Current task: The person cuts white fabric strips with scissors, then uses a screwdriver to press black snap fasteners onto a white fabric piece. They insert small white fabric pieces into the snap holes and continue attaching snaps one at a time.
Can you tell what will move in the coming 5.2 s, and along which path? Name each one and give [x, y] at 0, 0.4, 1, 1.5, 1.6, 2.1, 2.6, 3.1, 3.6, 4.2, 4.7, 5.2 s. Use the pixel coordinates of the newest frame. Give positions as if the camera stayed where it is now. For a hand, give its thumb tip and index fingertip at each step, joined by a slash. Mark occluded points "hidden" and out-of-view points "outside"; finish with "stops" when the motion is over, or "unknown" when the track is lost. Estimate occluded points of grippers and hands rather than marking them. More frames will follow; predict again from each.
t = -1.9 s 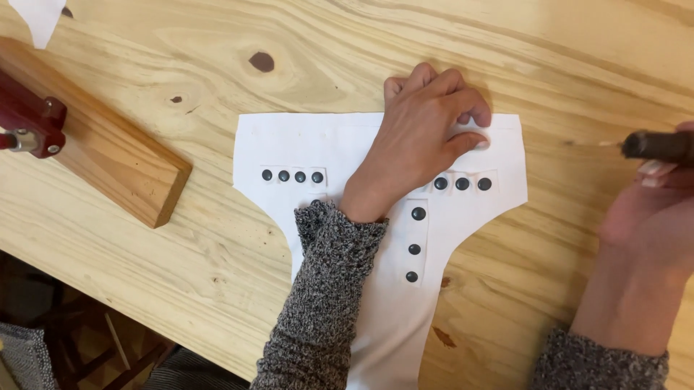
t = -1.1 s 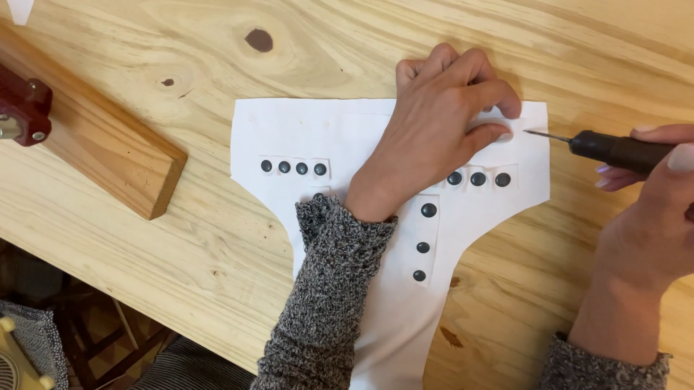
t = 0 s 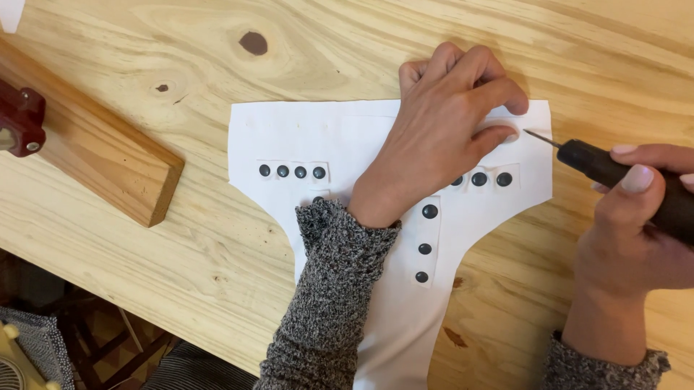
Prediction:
black-handled awl (screwdriver): [613, 173] [612, 172] [609, 164] [610, 209] [594, 222] [588, 223] [572, 207] [564, 205] [526, 177] [455, 134] [448, 130] [463, 133]
narrow white fabric strip: [501, 120] [504, 121] [505, 122] [532, 119] [533, 118] [523, 138] [517, 140] [472, 113] [470, 139] hidden hidden hidden
left hand: [513, 136]/[517, 117] [519, 137]/[518, 118] [518, 136]/[515, 126] [514, 123]/[538, 110] [520, 121]/[536, 119] [519, 121]/[520, 137] [511, 125]/[530, 138] [550, 120]/[534, 125] [514, 93]/[525, 78] [464, 48]/[476, 91] [458, 53]/[472, 98] [464, 65]/[482, 106]
right hand: [655, 156]/[665, 180] [658, 159]/[624, 170] [655, 161]/[621, 165] [597, 191]/[636, 193] [580, 204]/[614, 208] [575, 207]/[599, 211] [555, 206]/[575, 180] [547, 203]/[576, 179] [511, 175]/[539, 150] [461, 139]/[442, 179] [458, 136]/[434, 177] [460, 147]/[452, 149]

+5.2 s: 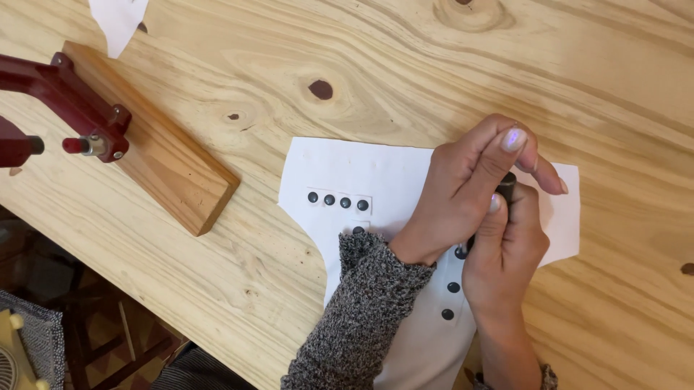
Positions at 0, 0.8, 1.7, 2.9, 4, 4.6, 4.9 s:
black-handled awl (screwdriver): [505, 186] hidden [524, 204] [492, 208] [513, 228] [509, 214] [520, 220]
narrow white fabric strip: hidden hidden [508, 171] [482, 206] [520, 159] [528, 156] [491, 142]
left hand: [521, 136]/[531, 168] [536, 176]/[576, 183] [536, 172]/[556, 178] [508, 160]/[530, 189] [534, 191]/[549, 102] [517, 152]/[521, 139] [495, 127]/[498, 118]
right hand: [503, 198]/[493, 198] [514, 190]/[511, 214] [510, 187]/[505, 206] [509, 205]/[477, 182] [539, 203]/[496, 195] [525, 203]/[480, 222] [534, 227]/[479, 177]

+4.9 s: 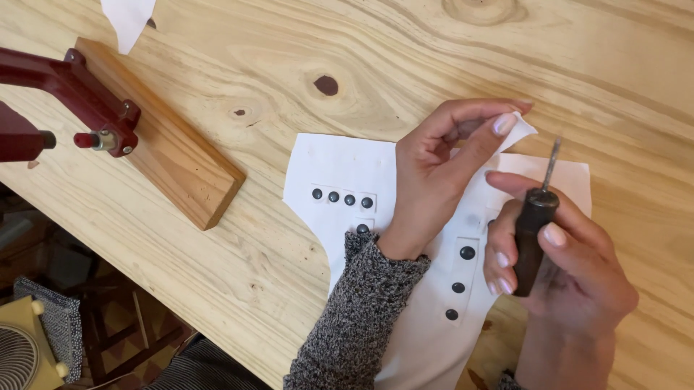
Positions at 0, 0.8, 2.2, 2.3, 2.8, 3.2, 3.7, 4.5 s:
black-handled awl (screwdriver): [534, 222] [520, 218] [507, 199] [513, 198] [502, 216] [500, 219] [517, 221] outside
narrow white fabric strip: [504, 141] [507, 139] [517, 145] [524, 132] [517, 142] [518, 142] [506, 150] [510, 173]
left hand: [509, 125]/[512, 116] [505, 119]/[513, 116] [517, 128]/[539, 123] [512, 127]/[523, 130] [509, 134]/[523, 158] [506, 137]/[522, 162] [498, 128]/[525, 140] [512, 155]/[534, 92]
right hand: [548, 230]/[491, 176] [536, 209]/[498, 161] [500, 198]/[490, 175] [504, 195]/[500, 172] [510, 201]/[477, 198] [522, 198]/[478, 214] [520, 197]/[480, 202] [689, 202]/outside

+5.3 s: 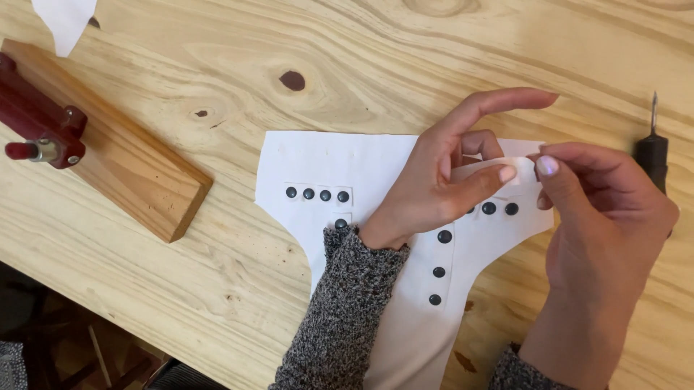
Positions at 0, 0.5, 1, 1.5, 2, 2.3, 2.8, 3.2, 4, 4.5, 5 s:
narrow white fabric strip: [493, 168] [496, 185] [498, 162] [489, 162] [474, 159] [522, 170] [514, 173] [513, 169] [511, 174] [525, 172] [527, 172]
black snap fastener cap: hidden hidden hidden hidden hidden hidden hidden hidden outside [541, 181] [528, 183]
left hand: [522, 168]/[545, 98] [516, 167]/[537, 114] [503, 163]/[531, 118] [447, 139]/[471, 114] [387, 100]/[396, 96] [508, 157]/[506, 149] [505, 194]/[508, 159] [501, 189]/[504, 157] [474, 179]/[506, 158] [511, 171]/[510, 162] [501, 173]/[517, 168]
right hand: [542, 159]/[551, 147] [528, 172]/[529, 157] [536, 165]/[553, 154] [544, 162]/[541, 154] [535, 165]/[539, 158] [589, 126]/[597, 113] outside outside outside [547, 186]/[583, 153] [540, 182]/[583, 151]

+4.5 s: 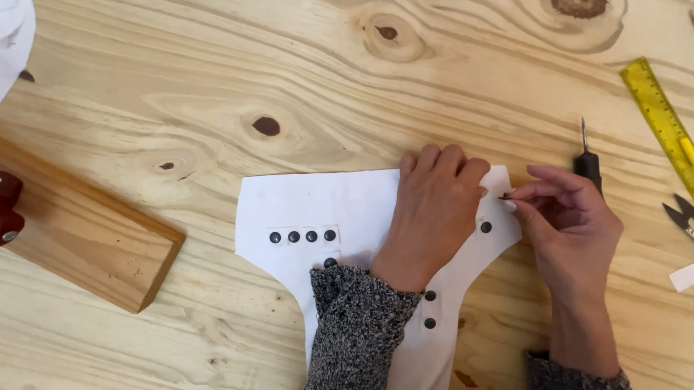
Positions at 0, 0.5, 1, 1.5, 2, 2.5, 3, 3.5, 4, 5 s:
narrow white fabric strip: [491, 192] [494, 191] [501, 193] [501, 196] [491, 192] [497, 197] [495, 200] [497, 201] [524, 206] [537, 231]
black snap fastener cap: [504, 197] [494, 199] [506, 198] [506, 200] [506, 196] [512, 203] [520, 209] [525, 214] [529, 215] [551, 244]
left hand: [478, 191]/[478, 184] [471, 194]/[485, 188] [487, 188]/[504, 193] [491, 191]/[505, 199] [493, 194]/[504, 192] [504, 198]/[514, 197] [511, 200]/[521, 195] [510, 204]/[519, 197] [521, 205]/[530, 204] [534, 225]/[549, 219]
right hand: [510, 201]/[536, 170] [504, 198]/[535, 168] [514, 199]/[553, 169] [513, 200]/[555, 170] [518, 192]/[516, 188] [521, 200]/[520, 207] [527, 211]/[543, 204] [535, 203]/[538, 211] [526, 216]/[541, 213] [563, 226]/[579, 259]

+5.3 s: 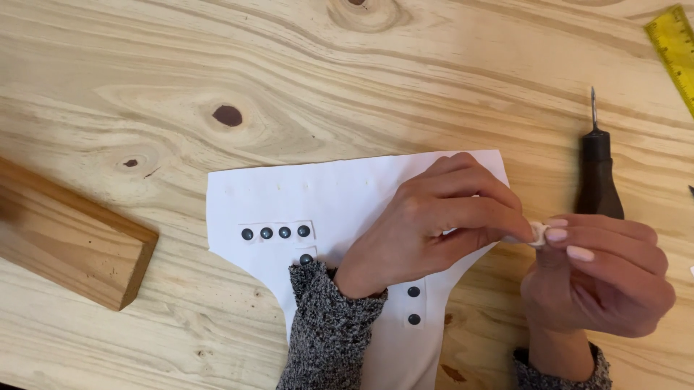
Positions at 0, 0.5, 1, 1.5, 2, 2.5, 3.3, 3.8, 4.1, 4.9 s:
narrow white fabric strip: [537, 233] [526, 222] [494, 188] [515, 198] [515, 197] [514, 197] [525, 223] [529, 246] [535, 243] [538, 239]
black snap fastener cap: [536, 236] [529, 230] [523, 215] [520, 206] [518, 204] [519, 203] [527, 224] [533, 238] [542, 235] hidden
left hand: [510, 223]/[531, 233] [514, 223]/[524, 221] [492, 178]/[500, 175] [506, 200]/[518, 193] [504, 200]/[522, 185] [502, 200]/[521, 184] [512, 214]/[533, 207] [515, 227]/[528, 231] [514, 225]/[532, 233] [522, 225]/[537, 229]
right hand: [554, 223]/[580, 258] [538, 220]/[546, 234] [527, 208]/[538, 211] [520, 203]/[534, 204] [519, 203]/[532, 202] [518, 203]/[531, 201] [560, 207]/[560, 238] [570, 224]/[560, 254] [574, 219]/[570, 249] [562, 216]/[565, 242]

